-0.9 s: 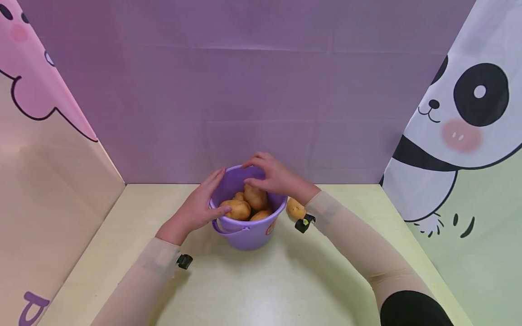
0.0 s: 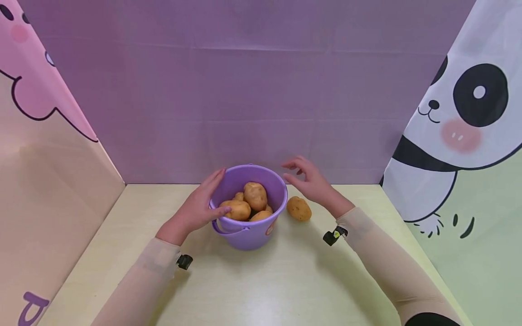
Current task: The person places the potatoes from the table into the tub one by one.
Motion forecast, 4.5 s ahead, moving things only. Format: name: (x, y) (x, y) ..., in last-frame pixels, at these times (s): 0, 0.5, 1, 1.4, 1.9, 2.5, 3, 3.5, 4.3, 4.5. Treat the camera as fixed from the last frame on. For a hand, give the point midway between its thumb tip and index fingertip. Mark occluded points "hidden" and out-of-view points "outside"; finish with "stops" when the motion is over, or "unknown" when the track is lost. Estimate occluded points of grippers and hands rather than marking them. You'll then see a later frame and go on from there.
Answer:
yellow oval potato: (299, 209) (299, 209) (299, 209) (298, 209) (297, 207) (297, 207) (297, 207) (298, 206) (303, 195) (305, 191)
right hand: (275, 172) (286, 181) (288, 193) (286, 198) (284, 202) (284, 204) (284, 204) (285, 203) (290, 193) (291, 190)

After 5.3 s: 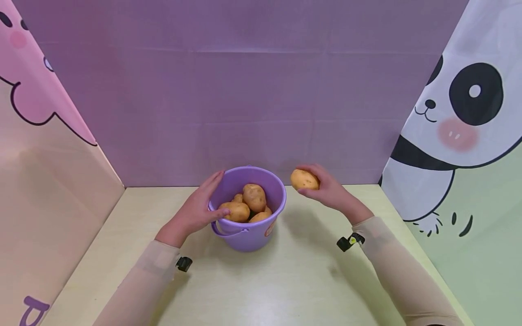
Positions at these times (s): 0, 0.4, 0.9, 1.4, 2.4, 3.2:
yellow oval potato: (305, 180) (296, 177) (279, 181) (266, 186) (247, 196) (244, 201)
right hand: (289, 180) (280, 177) (264, 182) (250, 187) (232, 199) (230, 203)

